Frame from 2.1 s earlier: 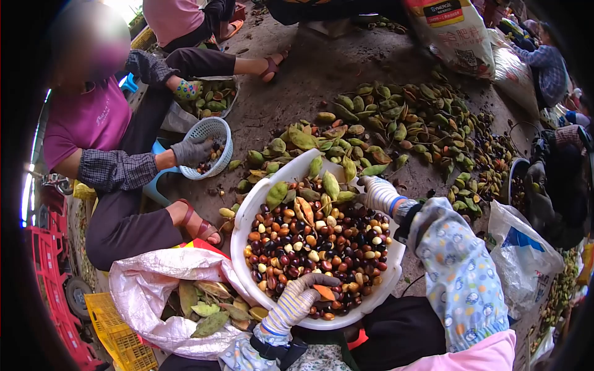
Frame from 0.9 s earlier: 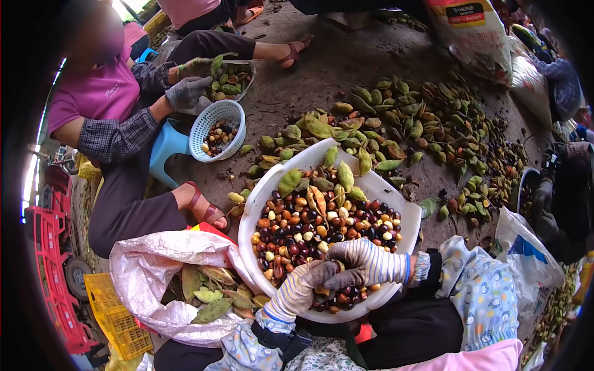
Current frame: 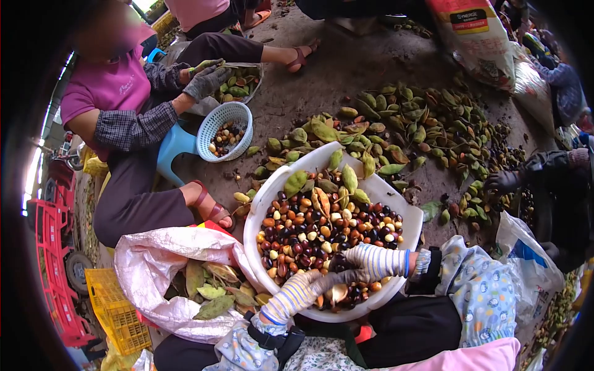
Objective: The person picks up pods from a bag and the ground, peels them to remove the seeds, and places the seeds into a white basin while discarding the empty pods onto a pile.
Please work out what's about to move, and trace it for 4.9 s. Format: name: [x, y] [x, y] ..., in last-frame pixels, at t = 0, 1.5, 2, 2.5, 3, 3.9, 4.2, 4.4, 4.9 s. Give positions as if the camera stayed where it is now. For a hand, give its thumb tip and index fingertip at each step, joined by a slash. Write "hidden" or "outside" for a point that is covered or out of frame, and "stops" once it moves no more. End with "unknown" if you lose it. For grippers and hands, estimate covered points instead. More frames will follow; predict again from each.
yellowish olive pod: hidden [333, 244] [326, 261] [329, 268] hidden hidden hidden hidden hidden
long pale green pod: [349, 179] [349, 179] [349, 179] [349, 179] [349, 179] [322, 232] [317, 243] stops
left hand: [333, 279]/[329, 289] [323, 261]/[331, 263] [323, 263]/[319, 269] [324, 268]/[315, 269] [219, 280]/[211, 262] [323, 260]/[313, 232] [308, 255]/[311, 234] [311, 254]/[310, 231] [323, 259]/[313, 230]
right hand: [338, 282]/[332, 270] [323, 254]/[320, 252] [332, 281]/[321, 255] [335, 266]/[326, 256] [366, 191]/[358, 173] [316, 248]/[316, 238] [324, 247]/[317, 242] [325, 238]/[316, 235] [326, 253]/[312, 233]

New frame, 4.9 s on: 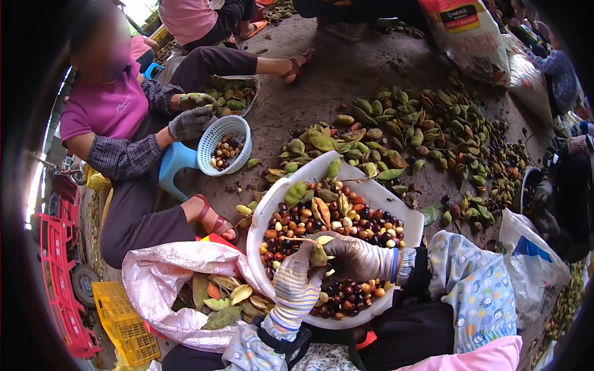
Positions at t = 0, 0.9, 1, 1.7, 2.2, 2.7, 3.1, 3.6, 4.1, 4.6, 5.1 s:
pink woven sack: [189, 295] [189, 295] [189, 295] [189, 295] [189, 295] [189, 295] [189, 295] [202, 316] [197, 301] [162, 319] [184, 306]
long pale green pod: [319, 251] [204, 289] [212, 295] hidden hidden hidden hidden hidden hidden hidden hidden
small split yellow-green pod: [343, 204] [343, 204] [343, 204] [314, 262] [312, 259] [324, 259] [281, 288] hidden hidden hidden hidden
left hand: [323, 268]/[311, 241] [208, 301]/[194, 274] [201, 302]/[192, 280] [315, 264]/[311, 250] [321, 274]/[308, 244] [330, 279]/[320, 246] [280, 295]/[278, 274] [295, 350]/[292, 340] [279, 347]/[281, 343] outside outside/[266, 365]
right hand: [325, 263]/[311, 244] [335, 261]/[326, 248] [341, 233]/[334, 220] [321, 274]/[315, 253] [316, 264]/[311, 258] [318, 270]/[310, 258] [332, 280]/[313, 276] [352, 284]/[344, 276] [350, 304]/[341, 296] [315, 273]/[314, 262] [365, 198]/[362, 182]

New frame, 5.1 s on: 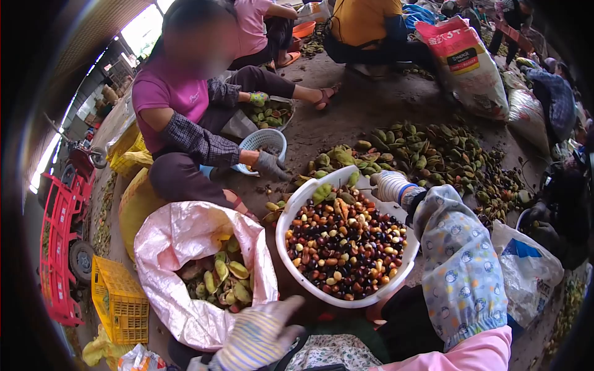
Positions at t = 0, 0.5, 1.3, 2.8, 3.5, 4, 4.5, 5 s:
split orange pod: [341, 210] [341, 210] [341, 210] [338, 203] [328, 233] [330, 246] [332, 263] [336, 252]
left hand: [293, 331]/[289, 302] [349, 268]/[349, 254] [339, 236]/[345, 234] [310, 241]/[303, 224] [326, 231]/[328, 229] [322, 233]/[325, 232] [331, 247]/[330, 245] [334, 255]/[332, 235]
right hand: [377, 194]/[375, 183] [385, 189]/[376, 179] [352, 227]/[352, 233] [342, 211]/[343, 198] [333, 233]/[321, 223] [339, 247]/[321, 225] [339, 263]/[329, 243] [340, 246]/[339, 240]

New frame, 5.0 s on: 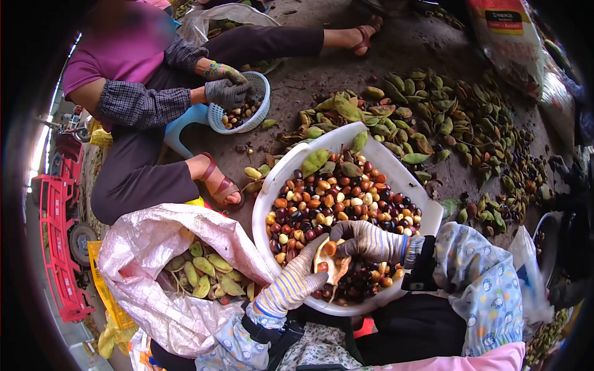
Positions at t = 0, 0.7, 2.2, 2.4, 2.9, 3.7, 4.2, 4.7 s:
split orange pod: [329, 262] [323, 266] [235, 304] stops
olive pod with peach lining: [351, 169] [351, 169] [329, 249] [318, 235] [321, 234] [278, 213] [293, 221] [289, 228]
left hand: [326, 271]/[326, 237] [335, 267]/[324, 246] [332, 264]/[325, 230] [332, 255]/[323, 229] [314, 242]/[322, 247] [290, 233]/[285, 216] [319, 244]/[311, 220] [320, 255]/[313, 228]
right hand: [336, 258]/[335, 246] [331, 278]/[331, 254] [334, 232]/[326, 251] [332, 232]/[327, 239] [326, 255]/[319, 227] [336, 225]/[337, 203] [321, 266]/[318, 249] [328, 243]/[321, 242]

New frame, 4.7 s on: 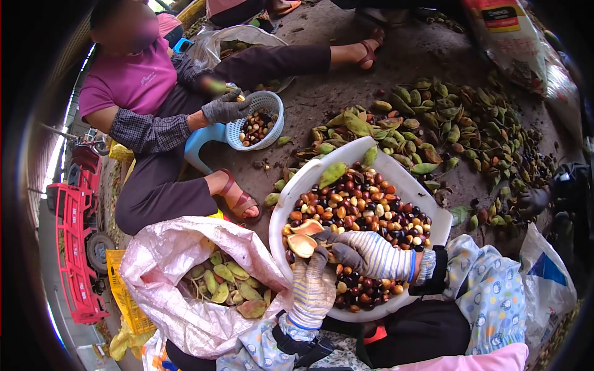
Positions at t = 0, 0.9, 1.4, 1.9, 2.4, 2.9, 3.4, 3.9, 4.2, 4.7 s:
olive pod with peach lining: [303, 238] [322, 264] hidden hidden hidden hidden hidden hidden hidden hidden
small dark brown pod: hidden hidden [359, 168] [338, 239] [326, 255] [322, 261] hidden hidden hidden hidden
small green pod: [369, 156] [369, 156] [369, 156] [369, 156] [369, 156] [369, 156] [369, 156] [362, 168] [326, 244] [332, 254]
left hand: [330, 262]/[323, 238] [319, 267]/[314, 242] [237, 279]/[223, 251] [343, 267]/[319, 231] [327, 262]/[332, 247] [329, 262]/[324, 266] [251, 260]/[243, 265] [306, 258]/[287, 230] [334, 259]/[319, 227] [321, 254]/[325, 245]
right hand: [335, 250]/[330, 250] [329, 276]/[317, 255] [363, 186]/[361, 176] [343, 232]/[340, 235] [336, 263]/[339, 260] [330, 279]/[330, 262] [344, 223]/[339, 210] [356, 171]/[353, 169] [335, 232]/[319, 230] [330, 253]/[324, 241]

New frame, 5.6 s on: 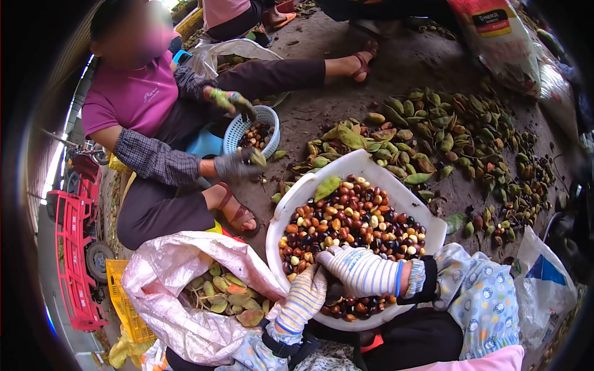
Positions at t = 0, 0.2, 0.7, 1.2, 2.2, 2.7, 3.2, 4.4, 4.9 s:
small green pod: hidden hidden [326, 277] [222, 281] hidden hidden hidden hidden hidden
broad flat green pod: [327, 187] [327, 187] [327, 187] [321, 189] [327, 262] [332, 268] [260, 267] hidden hidden
left hand: [323, 268]/[324, 266] [330, 268]/[329, 269] [329, 277]/[318, 271] [227, 290]/[216, 263] [318, 269]/[329, 267] [335, 277]/[331, 266] [256, 281]/[249, 263] [345, 352]/[350, 326] [346, 335]/[352, 309]
right hand: [336, 286]/[321, 259] [336, 281]/[324, 262] [330, 260]/[322, 253] [337, 201]/[325, 176] [330, 287]/[321, 260] [340, 278]/[328, 257] [331, 223]/[319, 209] [467, 260]/[465, 258] [430, 264]/[428, 256]

